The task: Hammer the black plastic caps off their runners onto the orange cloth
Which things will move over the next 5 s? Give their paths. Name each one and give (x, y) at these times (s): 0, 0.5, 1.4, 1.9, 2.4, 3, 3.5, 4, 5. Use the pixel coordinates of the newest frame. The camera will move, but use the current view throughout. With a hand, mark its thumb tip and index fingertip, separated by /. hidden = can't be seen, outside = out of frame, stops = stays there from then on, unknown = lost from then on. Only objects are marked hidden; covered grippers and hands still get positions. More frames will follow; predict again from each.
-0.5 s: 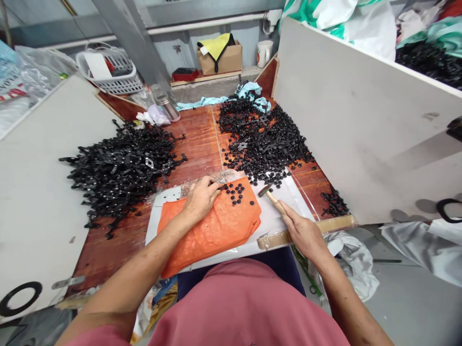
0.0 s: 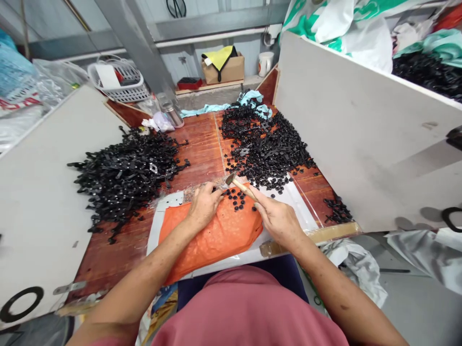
wooden-handled hammer: (250, 194) (247, 196) (272, 202) (279, 211) (255, 197) (247, 196) (280, 146) (302, 136) (275, 196)
black plastic runner: (219, 190) (220, 192) (213, 205) (220, 206) (221, 205) (219, 209) hidden hidden hidden
black plastic runner: hidden hidden hidden hidden hidden hidden hidden (296, 145) (250, 220)
left hand: (222, 196)/(222, 194) (223, 196)/(224, 196) (219, 196)/(214, 203) (226, 195)/(220, 205) (226, 196)/(220, 205) (226, 198)/(220, 206) (146, 168)/(145, 163) (222, 205)/(226, 206) (248, 218)/(252, 197)
right hand: (257, 205)/(249, 186) (252, 205)/(243, 191) (278, 211)/(271, 195) (287, 222)/(280, 207) (263, 210)/(255, 191) (255, 207)/(248, 190) (284, 156)/(279, 147) (295, 142)/(293, 141) (258, 207)/(258, 201)

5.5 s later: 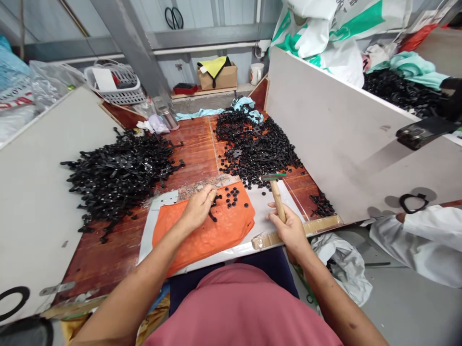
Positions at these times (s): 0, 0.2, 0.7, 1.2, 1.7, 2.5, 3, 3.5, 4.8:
wooden-handled hammer: (279, 205) (279, 210) (278, 211) (253, 201) (244, 205) (262, 204) (267, 214) (261, 211) (269, 211)
black plastic runner: (213, 206) (219, 207) (223, 207) (222, 206) (222, 208) (214, 212) (218, 203) (217, 204) (213, 204)
left hand: (214, 192)/(216, 197) (218, 194)/(219, 200) (221, 192)/(222, 196) (220, 191)/(220, 194) (220, 193)/(219, 195) (212, 221)/(218, 223) (220, 204)/(219, 206) (222, 208)/(218, 212) (213, 203)/(214, 203)
right hand: (270, 213)/(269, 206) (273, 220)/(270, 213) (272, 220)/(269, 212) (259, 213)/(252, 195) (253, 214)/(245, 198) (266, 212)/(259, 196) (274, 224)/(266, 209) (269, 221)/(261, 205) (273, 221)/(266, 204)

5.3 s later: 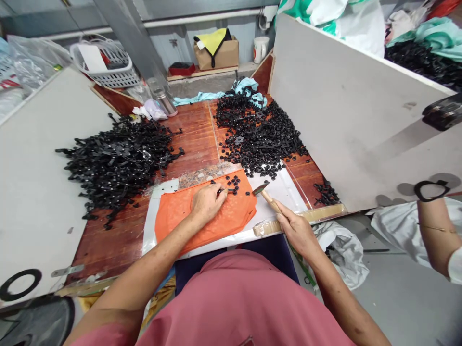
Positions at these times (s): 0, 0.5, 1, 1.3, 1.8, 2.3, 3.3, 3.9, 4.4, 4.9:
wooden-handled hammer: (275, 206) (274, 207) (255, 196) (253, 202) (253, 200) (289, 164) (288, 175) (267, 195) (281, 206) (281, 206)
black plastic runner: (222, 191) (222, 192) (222, 193) (222, 193) (221, 202) hidden hidden hidden hidden hidden
black plastic runner: hidden hidden hidden hidden hidden hidden (274, 182) (249, 209) (231, 190) (230, 191)
left hand: (224, 190)/(223, 195) (225, 191)/(225, 195) (226, 192)/(225, 195) (225, 192)/(224, 197) (219, 201)/(226, 194) unknown
right hand: (279, 215)/(274, 201) (278, 216)/(272, 201) (264, 208)/(256, 191) (262, 210)/(255, 193) (261, 210)/(254, 194) (285, 172)/(283, 171) (275, 173)/(274, 182) (259, 198)/(255, 202) (279, 215)/(275, 214) (279, 215)/(274, 214)

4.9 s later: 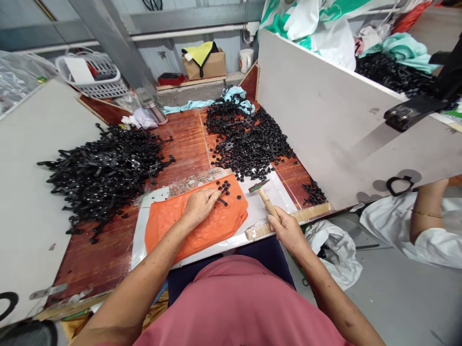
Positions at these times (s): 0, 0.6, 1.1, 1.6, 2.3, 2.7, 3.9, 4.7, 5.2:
wooden-handled hammer: (271, 209) (269, 208) (246, 197) (245, 196) (269, 209) (268, 208) (261, 199) (232, 197) (255, 202)
black plastic runner: (221, 196) (222, 197) (222, 198) (222, 198) (230, 195) (231, 196) (231, 196) (205, 207) (216, 202)
left hand: (220, 192)/(219, 204) (223, 193)/(218, 206) (223, 193)/(221, 206) (222, 197)/(224, 196) (230, 196)/(230, 196) (232, 196)/(230, 198) (234, 197)/(228, 203) (207, 208)/(208, 210) (216, 203)/(216, 206)
right hand: (269, 217)/(265, 216) (269, 213)/(264, 210) (255, 204)/(244, 188) (254, 204)/(242, 188) (274, 217)/(267, 201) (273, 217)/(267, 201) (268, 212)/(261, 194) (233, 200)/(234, 203) (257, 209)/(252, 197)

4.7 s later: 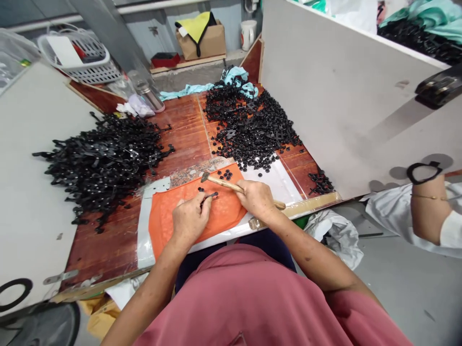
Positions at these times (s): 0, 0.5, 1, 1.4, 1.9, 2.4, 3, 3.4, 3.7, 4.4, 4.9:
wooden-handled hammer: (234, 187) (258, 192) (265, 198) (252, 196) (249, 199) (250, 197) (263, 200) (263, 200) (263, 199) (258, 185) (237, 175)
black plastic runner: (206, 197) (218, 192) (221, 193) (222, 193) (221, 193) (212, 210) (206, 178) (208, 181) (211, 181) stops
left hand: (209, 198)/(210, 200) (218, 194)/(218, 196) (222, 195)/(222, 198) (224, 194)/(222, 198) (219, 195)/(220, 193) (213, 210)/(218, 213) (206, 174)/(213, 169) (208, 166)/(211, 168) (209, 164)/(211, 168) (213, 165)/(212, 166) (213, 165)/(213, 167)
right hand: (235, 190)/(237, 193) (260, 199)/(255, 187) (268, 204)/(263, 192) (262, 208)/(253, 190) (256, 210)/(248, 192) (260, 206)/(250, 191) (268, 207)/(261, 195) (269, 207)/(262, 195) (269, 208)/(262, 196) (265, 194)/(258, 180) (244, 182)/(236, 170)

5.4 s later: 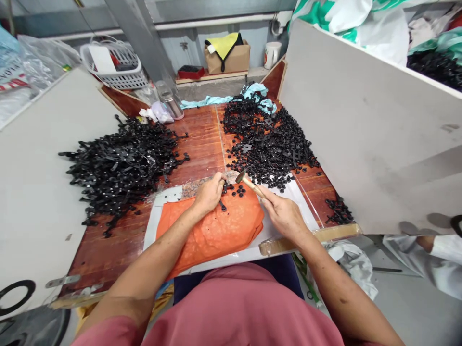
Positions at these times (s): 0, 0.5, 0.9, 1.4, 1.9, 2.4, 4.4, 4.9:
wooden-handled hammer: (258, 191) (262, 196) (258, 190) (252, 186) (253, 191) (272, 202) (285, 219) (286, 219)
black plastic runner: (222, 196) (224, 197) (224, 197) (225, 197) (225, 196) (223, 200) (89, 124) hidden
left hand: (222, 181)/(226, 181) (223, 182)/(226, 181) (223, 182)/(226, 182) (223, 182)/(224, 182) (223, 182)/(224, 183) (220, 185)/(224, 186) (67, 93)/(68, 100) (241, 146)/(243, 146)
right hand: (264, 200)/(257, 186) (269, 204)/(261, 190) (266, 200)/(258, 185) (259, 198)/(252, 181) (259, 199)/(251, 184) (277, 212)/(271, 195) (291, 228)/(283, 213) (292, 228)/(284, 215)

